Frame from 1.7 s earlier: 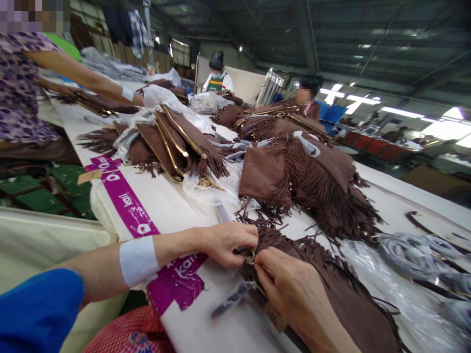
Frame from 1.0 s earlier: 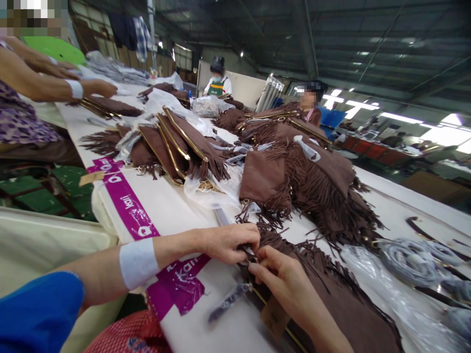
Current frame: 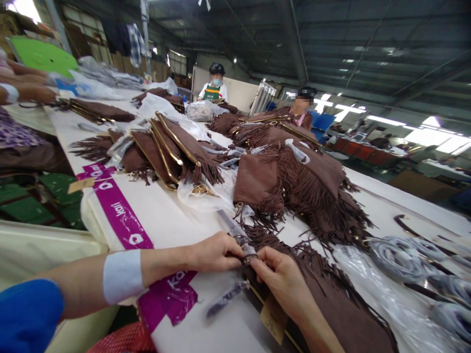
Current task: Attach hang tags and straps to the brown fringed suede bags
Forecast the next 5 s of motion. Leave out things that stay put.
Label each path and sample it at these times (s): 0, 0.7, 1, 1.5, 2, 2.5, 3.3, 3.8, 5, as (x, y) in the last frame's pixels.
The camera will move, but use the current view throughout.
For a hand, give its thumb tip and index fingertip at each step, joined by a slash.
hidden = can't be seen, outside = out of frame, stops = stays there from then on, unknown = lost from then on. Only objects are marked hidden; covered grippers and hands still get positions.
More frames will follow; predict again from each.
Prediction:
brown fringed suede bag: (331, 302) (337, 308) (339, 305) (339, 305) (339, 305) (339, 305) (339, 305) (339, 305) (342, 319)
brown cardboard hang tag: (274, 319) (274, 314) (270, 312) (271, 306) (272, 301) (274, 304) (275, 301) (248, 285) hidden
left hand: (238, 265)/(245, 276) (238, 252)/(239, 253) (241, 245)/(240, 243) (244, 247)/(244, 242) (242, 235)/(245, 232) (262, 262)/(255, 264) (253, 253)/(248, 253) (236, 248)/(236, 242) (222, 206)/(220, 209)
right hand: (252, 257)/(258, 274) (257, 252)/(254, 257) (249, 254)/(244, 259) (250, 251)/(245, 258) (257, 244)/(252, 252) (256, 243)/(251, 250) (256, 248)/(258, 252) (257, 282)/(255, 273) (275, 240)/(266, 248)

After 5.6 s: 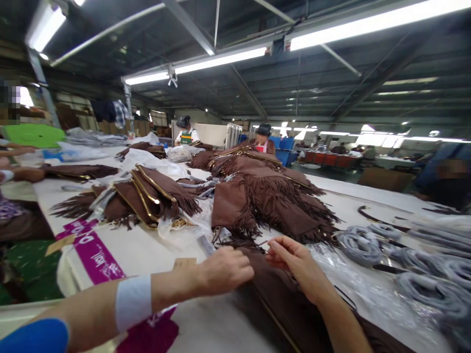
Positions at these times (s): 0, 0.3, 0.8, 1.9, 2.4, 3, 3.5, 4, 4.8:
brown fringed suede bag: (287, 299) (237, 218) (171, 188) (174, 181) stops
brown cardboard hang tag: (184, 265) hidden hidden (162, 204) stops
brown fringed suede bag: hidden (311, 292) (311, 292) (311, 292) (311, 292) (311, 292) (311, 292) (311, 292) outside
brown cardboard hang tag: hidden hidden hidden hidden hidden hidden (246, 318) outside outside
left hand: (250, 280)/(246, 282) (204, 169)/(206, 170) (165, 182)/(168, 185) (170, 231)/(172, 232) (175, 228)/(176, 231) (201, 238)/(198, 239) (211, 293)/(212, 292) outside (344, 341)/(341, 321)
right hand: (270, 240)/(271, 248) (279, 239)/(282, 248) (243, 264)/(247, 270) (243, 266)/(247, 273) (242, 266)/(247, 274) (235, 254)/(232, 245) (235, 288)/(230, 278) outside/(235, 330) outside

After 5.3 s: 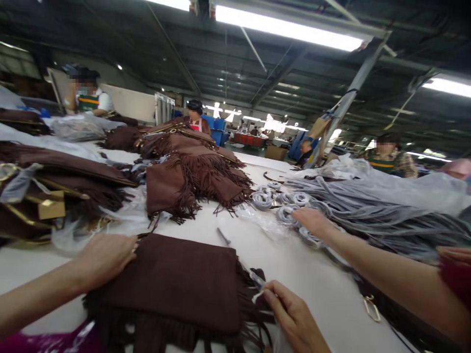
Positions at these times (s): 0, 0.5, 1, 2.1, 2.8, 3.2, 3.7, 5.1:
brown fringed suede bag: (177, 284) (167, 294) (181, 285) (183, 276) stops
brown cardboard hang tag: (282, 333) (281, 314) (257, 288) (251, 282) (252, 284) (252, 286) (253, 289) (253, 290)
left hand: (147, 255)/(148, 250) (211, 292)/(212, 279) (238, 267)/(235, 259) (227, 252)/(236, 246) (232, 242)/(231, 252) (229, 250)/(233, 245) (225, 254)/(227, 252) (228, 247)/(232, 257)
right hand: (263, 289)/(262, 305) (261, 246)/(263, 257) (242, 238)/(242, 249) (236, 247)/(237, 259) (236, 247)/(233, 248) (238, 249)/(239, 259) (238, 254)/(240, 264) (236, 255)/(234, 263)

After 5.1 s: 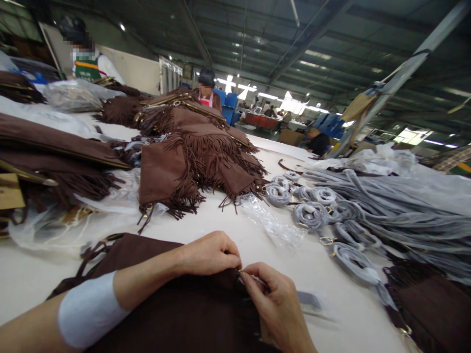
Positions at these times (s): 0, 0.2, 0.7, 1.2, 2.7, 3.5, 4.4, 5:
brown cardboard hang tag: (267, 333) (267, 333) (267, 336) (269, 331) (260, 316) (261, 317) (252, 313) (257, 297)
left hand: (235, 264)/(240, 276) (235, 264)/(242, 269) (230, 268)/(241, 272) (235, 253)/(245, 248) (240, 269)/(241, 279) (239, 255)/(240, 263) (236, 251)/(236, 250) (235, 244)/(233, 244)
right hand: (244, 273)/(241, 282) (244, 273)/(241, 284) (243, 278)/(240, 290) (247, 265)/(240, 269) (251, 253)/(250, 264) (243, 259)/(243, 274) (262, 324)/(246, 291) (250, 279)/(242, 286)

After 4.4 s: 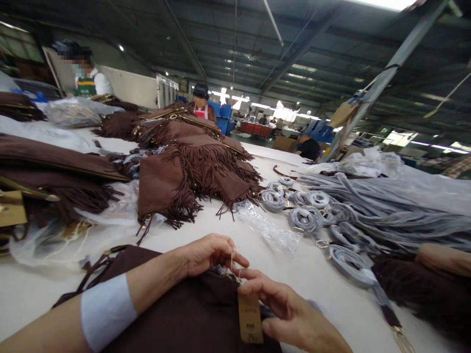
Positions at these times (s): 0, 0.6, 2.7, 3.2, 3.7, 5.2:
brown fringed suede bag: (173, 312) (173, 312) outside outside stops
brown cardboard hang tag: (249, 318) (255, 302) hidden hidden hidden hidden
brown fringed suede bag: (165, 187) (165, 187) (165, 187) (180, 213) (202, 249) (198, 264)
left hand: (232, 257)/(233, 256) (232, 250)/(230, 251) (17, 128)/(30, 122) unknown
right hand: (259, 327)/(243, 295) (248, 285)/(240, 293) unknown

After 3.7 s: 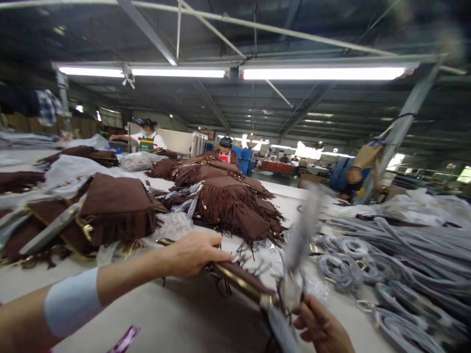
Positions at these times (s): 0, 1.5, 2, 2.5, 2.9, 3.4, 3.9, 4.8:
brown fringed suede bag: (224, 279) (221, 291) (208, 273) stops
coiled gray wrapped strap: (401, 333) (401, 333) (401, 333) (401, 333) (401, 333) (401, 333) (402, 329) outside
left hand: (212, 258)/(231, 260) (189, 307)/(209, 306) (293, 296)/(297, 279) (317, 298)/(319, 276) (317, 296)/(320, 279) (313, 293)/(319, 280) (311, 293)/(318, 279) (325, 289)/(327, 269)
right hand: (298, 299)/(290, 302) outside/(263, 329) (324, 296)/(317, 294) (324, 290)/(319, 295) (321, 291)/(320, 298) outside outside outside

